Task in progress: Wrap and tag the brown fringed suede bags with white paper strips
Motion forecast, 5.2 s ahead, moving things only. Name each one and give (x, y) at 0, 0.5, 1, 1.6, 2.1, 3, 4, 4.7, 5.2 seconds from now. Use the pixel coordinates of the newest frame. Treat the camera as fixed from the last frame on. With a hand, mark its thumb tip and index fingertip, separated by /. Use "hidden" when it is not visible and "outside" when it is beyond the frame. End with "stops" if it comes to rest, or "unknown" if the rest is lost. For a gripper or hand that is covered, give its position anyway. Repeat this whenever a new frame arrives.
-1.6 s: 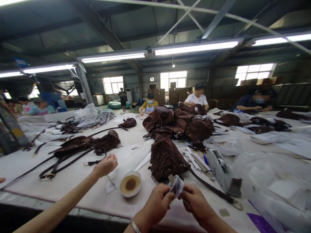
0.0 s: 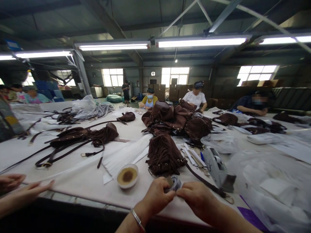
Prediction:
coiled paper-wrapped bag strap: (175, 184) (177, 195) (178, 196) (180, 200) (176, 198) (179, 198) (178, 192) stops
left hand: (175, 192)/(172, 197) (180, 203)/(180, 203) unknown
right hand: (183, 197)/(177, 202) (177, 190)/(176, 195) (177, 187)/(178, 195) (180, 193)/(179, 199) (178, 200)/(180, 203) (184, 205)/(182, 206) (182, 203)/(184, 209) (181, 204)/(182, 207) (182, 202)/(178, 198)

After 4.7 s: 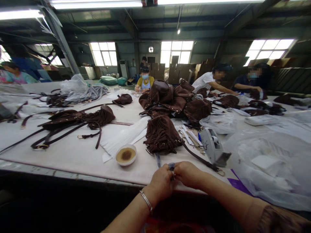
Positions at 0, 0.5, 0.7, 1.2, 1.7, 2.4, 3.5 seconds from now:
right hand: (177, 178)/(177, 180) (178, 177)/(174, 173) (179, 177)/(173, 171) (178, 175)/(177, 177) (178, 175)/(176, 176) (178, 173)/(177, 176) (179, 178)/(173, 179)

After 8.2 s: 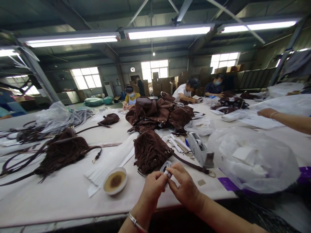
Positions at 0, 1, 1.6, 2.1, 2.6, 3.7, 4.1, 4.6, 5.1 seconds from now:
coiled paper-wrapped bag strap: (166, 170) (169, 165) (169, 168) hidden hidden (169, 176) (169, 177) (168, 177) (167, 173)
left hand: (170, 173)/(169, 181) (170, 174)/(172, 175) unknown
right hand: (171, 178)/(166, 170) (169, 168)/(169, 175) (171, 176)/(172, 178) (201, 148)/(199, 151) (206, 146)/(207, 148) (173, 185)/(175, 193) (173, 186)/(175, 192) (171, 183)/(174, 191) (172, 183)/(174, 190)

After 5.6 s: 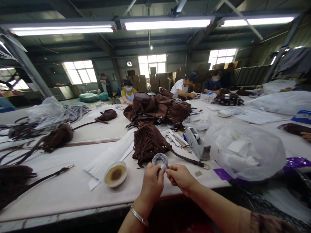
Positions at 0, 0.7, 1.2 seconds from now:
coiled paper-wrapped bag strap: (160, 162) (155, 163) (166, 184)
brown strap with metal buckle: (189, 160) (189, 160) (181, 156)
left hand: (162, 169)/(164, 171) (154, 167)/(157, 173) (166, 194)/(167, 196)
right hand: (163, 169)/(168, 174) (155, 168)/(155, 171) (183, 160)/(179, 153)

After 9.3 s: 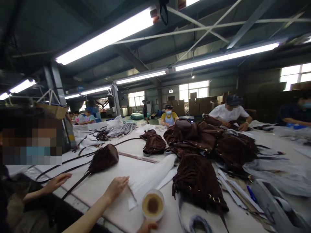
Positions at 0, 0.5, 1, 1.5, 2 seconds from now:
roll of white paper strip: (153, 206) (153, 202) (156, 200) (162, 200) (162, 200)
left hand: (141, 187)/(142, 184) outside/(153, 207) (161, 210)/(162, 226) outside outside

